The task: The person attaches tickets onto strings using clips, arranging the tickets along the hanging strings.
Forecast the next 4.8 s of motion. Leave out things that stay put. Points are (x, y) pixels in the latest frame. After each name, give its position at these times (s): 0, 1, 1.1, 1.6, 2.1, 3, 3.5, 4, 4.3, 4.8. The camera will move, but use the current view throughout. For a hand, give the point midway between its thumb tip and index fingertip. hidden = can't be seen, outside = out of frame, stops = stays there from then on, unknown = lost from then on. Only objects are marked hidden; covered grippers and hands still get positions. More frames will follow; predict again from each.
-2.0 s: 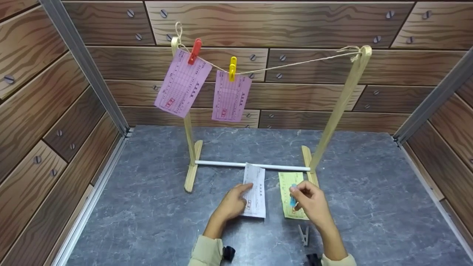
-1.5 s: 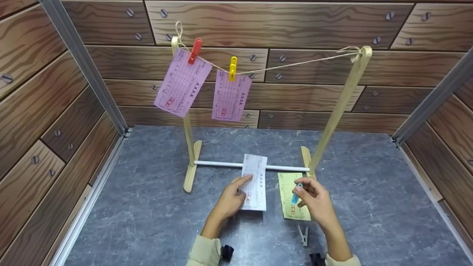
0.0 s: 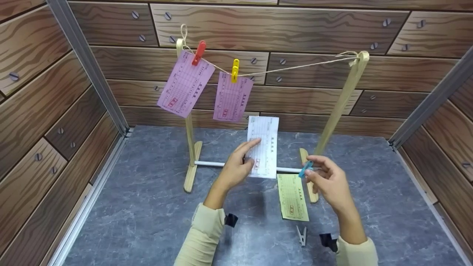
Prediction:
white ticket: (262, 147) (274, 119) (274, 115) (276, 105) (278, 105) (279, 103) (279, 102) (280, 102) (280, 104) (277, 112)
blue clothespin: (305, 170) (310, 142) (309, 139) (307, 108) (287, 70) (277, 63) (273, 70) (274, 68) (273, 67) (275, 81)
left hand: (263, 153) (272, 126) (272, 123) (275, 115) (277, 114) (277, 111) (277, 111) (277, 111) (277, 112) (274, 117)
right hand: (311, 167) (314, 144) (313, 141) (312, 109) (295, 64) (281, 55) (275, 63) (275, 65) (277, 63) (291, 60)

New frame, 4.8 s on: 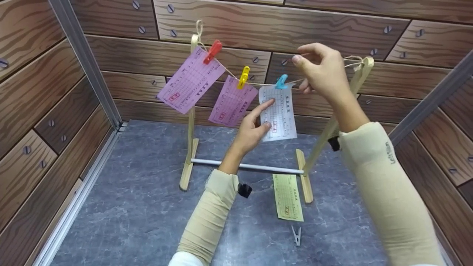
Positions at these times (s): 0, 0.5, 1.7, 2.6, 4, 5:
light green ticket: (287, 197) (287, 197) (287, 197) (284, 200) (273, 195) (311, 150)
grey clothespin: (297, 236) (297, 236) (297, 236) (303, 225) (315, 204) (339, 170)
left hand: (277, 117) (275, 126) (269, 183) (279, 206) (267, 193) (303, 152)
right hand: (298, 61) (313, 71) (305, 215) (307, 226) (313, 204) (340, 172)

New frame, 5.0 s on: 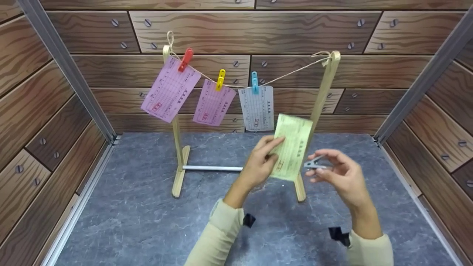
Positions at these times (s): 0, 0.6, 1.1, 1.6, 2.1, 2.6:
light green ticket: (290, 147) (304, 110) (303, 100) stops
grey clothespin: (315, 164) (324, 123) (319, 69) (308, 61) (302, 67) (304, 63)
left hand: (286, 150) (299, 120) (300, 109) stops
right hand: (320, 167) (328, 126) (325, 74) (317, 53) (307, 60) (308, 59)

